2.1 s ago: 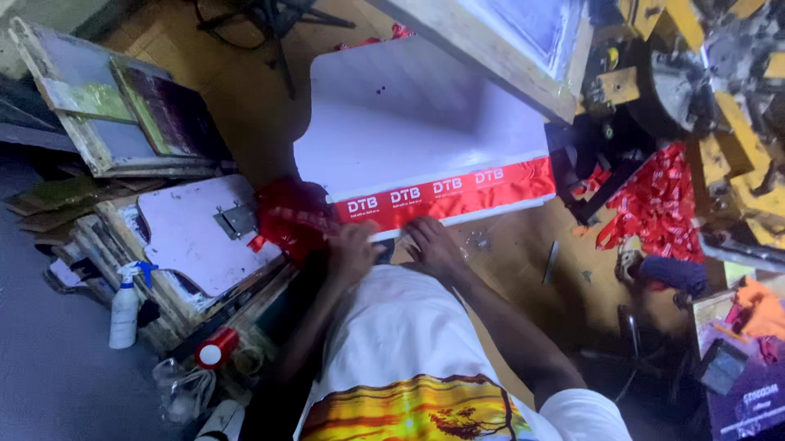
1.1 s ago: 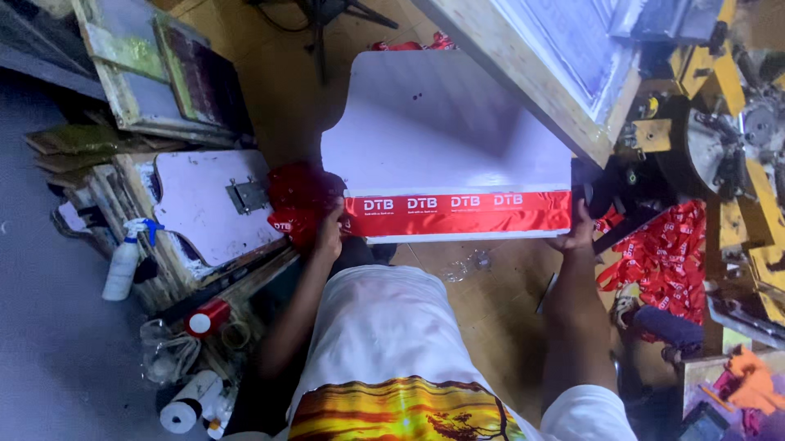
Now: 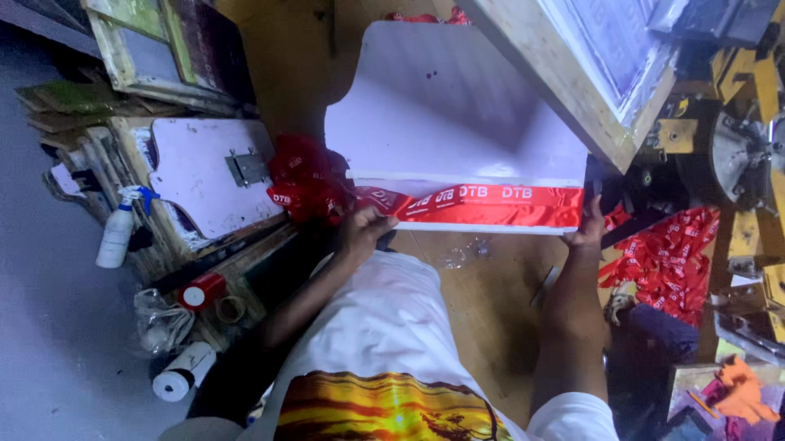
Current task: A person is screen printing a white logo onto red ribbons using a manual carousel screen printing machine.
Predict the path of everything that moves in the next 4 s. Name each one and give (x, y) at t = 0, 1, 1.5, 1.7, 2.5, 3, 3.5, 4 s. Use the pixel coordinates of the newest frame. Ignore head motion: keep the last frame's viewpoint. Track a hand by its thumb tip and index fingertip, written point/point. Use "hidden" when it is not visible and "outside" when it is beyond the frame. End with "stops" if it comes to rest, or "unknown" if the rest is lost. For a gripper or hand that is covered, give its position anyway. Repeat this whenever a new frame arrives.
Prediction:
red satin ribbon with white logos: (469, 195) (429, 210) (426, 206) (417, 198) (475, 212) (455, 196) (403, 199) (389, 197)
left hand: (398, 219)/(393, 223) (262, 194)/(257, 198) (253, 197)/(248, 199) (254, 196)/(251, 197) (295, 201)/(288, 194) (274, 193)/(270, 192) (202, 198)/(200, 200) (168, 198)/(166, 201)
right hand: (598, 189)/(569, 184) (599, 236)/(596, 224) (605, 221)/(597, 215) (596, 209)/(584, 209) (677, 241)/(675, 229) (652, 201)/(651, 198) (590, 196)/(585, 208) (582, 196)/(585, 205)

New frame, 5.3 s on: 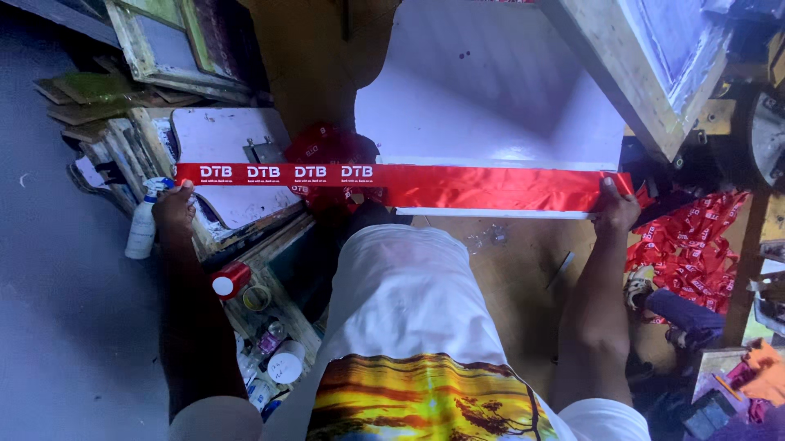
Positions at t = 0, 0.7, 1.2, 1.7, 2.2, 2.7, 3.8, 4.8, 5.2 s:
red satin ribbon with white logos: (405, 178) (403, 179) (487, 184) stops
wooden screen printing frame: (644, 59) (644, 59) (644, 59) (644, 59) outside (591, 51) (456, 139) (459, 116) (448, 119)
small dark squeegee: outside outside outside outside outside outside (564, 180) (369, 181) (544, 179)
left hand: (193, 177)/(182, 186) (205, 171)/(193, 183) (420, 210)/(423, 186) (376, 205)/(366, 180) (380, 193)/(379, 182) (322, 177)/(333, 125) (317, 147)/(331, 134) (343, 98)/(344, 125) (344, 98)/(342, 124)
right hand: (607, 175)/(610, 184) (609, 180)/(616, 194) (440, 210)/(451, 194) (529, 175)/(532, 170) (616, 124)/(612, 124) (598, 244)/(604, 224) (562, 186)/(575, 177) (382, 194)/(389, 174) (558, 194)/(567, 185)

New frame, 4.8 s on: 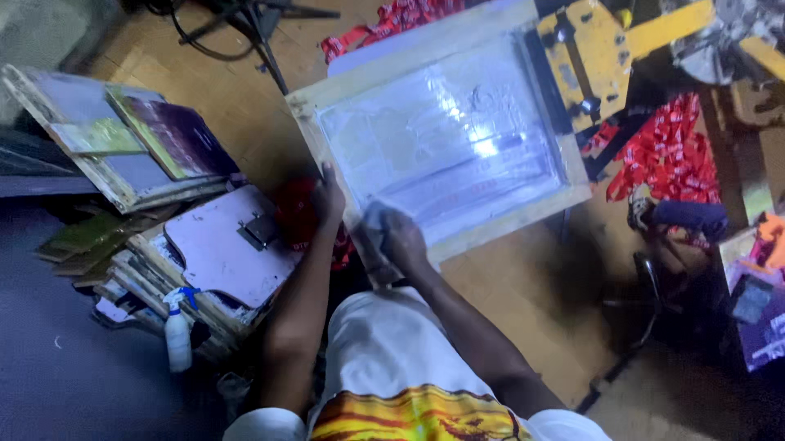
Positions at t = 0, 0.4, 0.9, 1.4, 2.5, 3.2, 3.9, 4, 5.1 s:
red satin ribbon with white logos: (502, 212) (502, 212) (502, 212) (502, 212) (502, 212) (502, 212) (502, 212) (502, 212) (481, 204)
wooden screen printing frame: (435, 141) (431, 147) (439, 152) (432, 147) (433, 149) (440, 151) (525, 188) (549, 201) (614, 82)
small dark squeegee: (378, 227) (527, 161) (387, 239) (550, 150) (507, 157) (545, 99) (595, 105) hidden hidden
left hand: (325, 164)/(333, 184) (328, 164)/(331, 184) (327, 160)/(332, 180) (328, 162)/(335, 183) (325, 163)/(335, 178) (367, 253)/(369, 255) (366, 238)/(378, 242) (372, 241)/(382, 239) (402, 246)/(397, 242)
right hand: (390, 230)/(389, 210) (544, 168)/(549, 157) (403, 242)/(407, 223) (550, 151)/(563, 145) (495, 170)/(504, 159) (515, 132)/(521, 113) (476, 394)/(479, 377) (506, 406)/(511, 385) (566, 179)/(577, 177)

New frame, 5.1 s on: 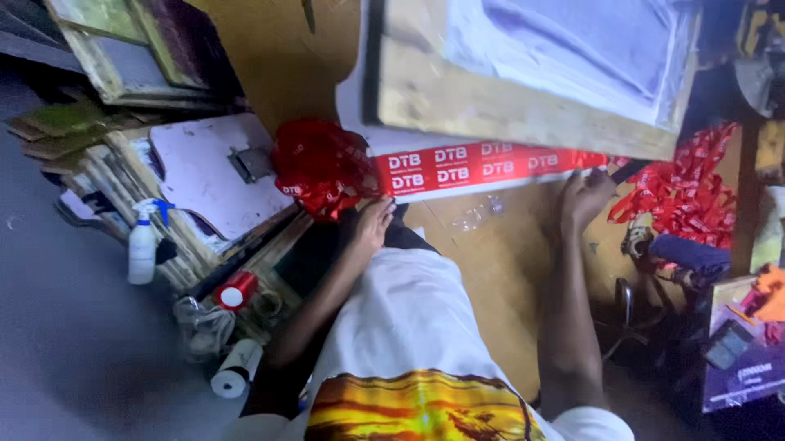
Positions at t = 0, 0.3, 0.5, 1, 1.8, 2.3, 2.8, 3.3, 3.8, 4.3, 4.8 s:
red satin ribbon with white logos: (481, 174) (494, 171) (499, 168) (534, 181) (430, 179) (416, 179) (416, 181) (419, 183) (421, 183) (517, 174) (517, 174)
left hand: (388, 201)/(383, 196) (393, 199)/(386, 200) (395, 210)/(390, 196) (426, 206)/(422, 206) (224, 209)/(221, 216) (200, 213)/(201, 219) (194, 210)/(192, 218) (202, 218)/(208, 208) (204, 212)/(205, 216) (387, 207)/(373, 195) (413, 200)/(404, 183)
right hand: (578, 167)/(590, 168) (618, 146)/(599, 153) (621, 143)/(610, 151) (680, 186)/(670, 178) (605, 150)/(608, 152) (600, 151)/(604, 155) (599, 150)/(605, 151) (599, 150)/(605, 153) (597, 150)/(605, 162) (501, 190)/(506, 194) (608, 156)/(614, 147)

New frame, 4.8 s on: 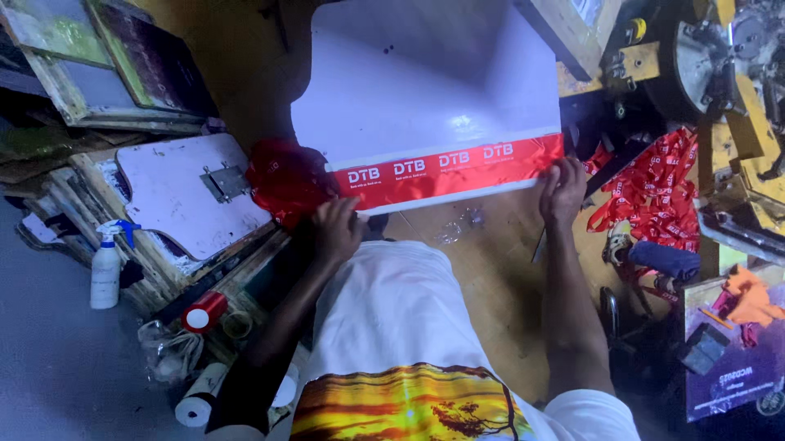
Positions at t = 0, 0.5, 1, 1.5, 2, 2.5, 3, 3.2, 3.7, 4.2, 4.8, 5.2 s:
red satin ribbon with white logos: (448, 162) (445, 162) (456, 161) (475, 170) (416, 170) (368, 176) (363, 178) (361, 179) (357, 180) (376, 175) (450, 161) (450, 161)
left hand: (366, 213)/(358, 197) (318, 159)/(332, 174) (339, 190)/(339, 192) (347, 189)/(350, 187) (220, 208)/(223, 209) (158, 222)/(155, 229) (152, 222)/(146, 229) (142, 223)/(149, 222) (158, 221)/(153, 225) (154, 213)/(163, 221) (389, 207)/(386, 178) (385, 212)/(376, 182)
right hand: (555, 164)/(560, 156) (568, 128)/(542, 134) (595, 137)/(599, 147) (662, 211)/(639, 179) (612, 143)/(612, 140) (569, 142)/(575, 151) (568, 142)/(576, 154) (568, 143)/(577, 154) (567, 145)/(575, 155) (555, 139)/(574, 149) (468, 173)/(474, 161) (454, 179)/(461, 166)

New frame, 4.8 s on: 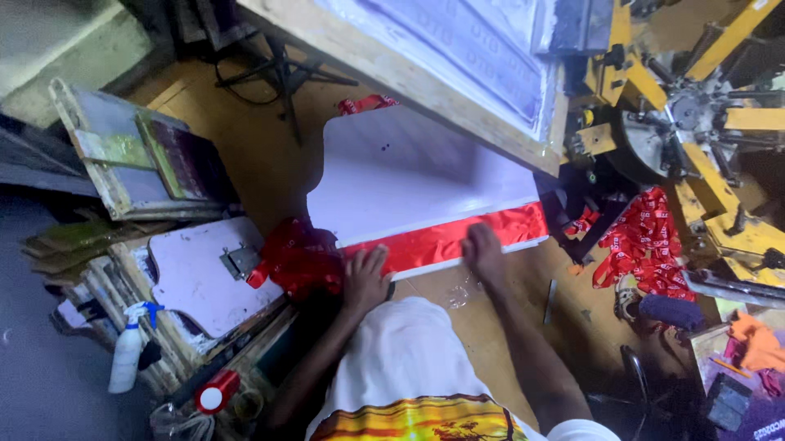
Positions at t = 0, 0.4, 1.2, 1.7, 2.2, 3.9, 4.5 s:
wooden screen printing frame: (442, 55) (442, 55) (442, 55) (442, 55) outside (405, 201) (398, 193)
small dark squeegee: (577, 25) (577, 25) (577, 25) (577, 25) (577, 25) (499, 173) (501, 207)
left hand: (392, 276)/(388, 250) (389, 281)/(379, 254) (389, 296)/(368, 266) (386, 293)/(365, 264) (386, 274)/(368, 255) (317, 247)/(308, 236) (306, 192)/(303, 207)
right hand: (462, 241)/(466, 230) (449, 248)/(454, 236) (397, 295)/(407, 254) (398, 288)/(399, 258) (488, 153)/(502, 144) (494, 180)/(513, 178) (501, 193)/(518, 191)

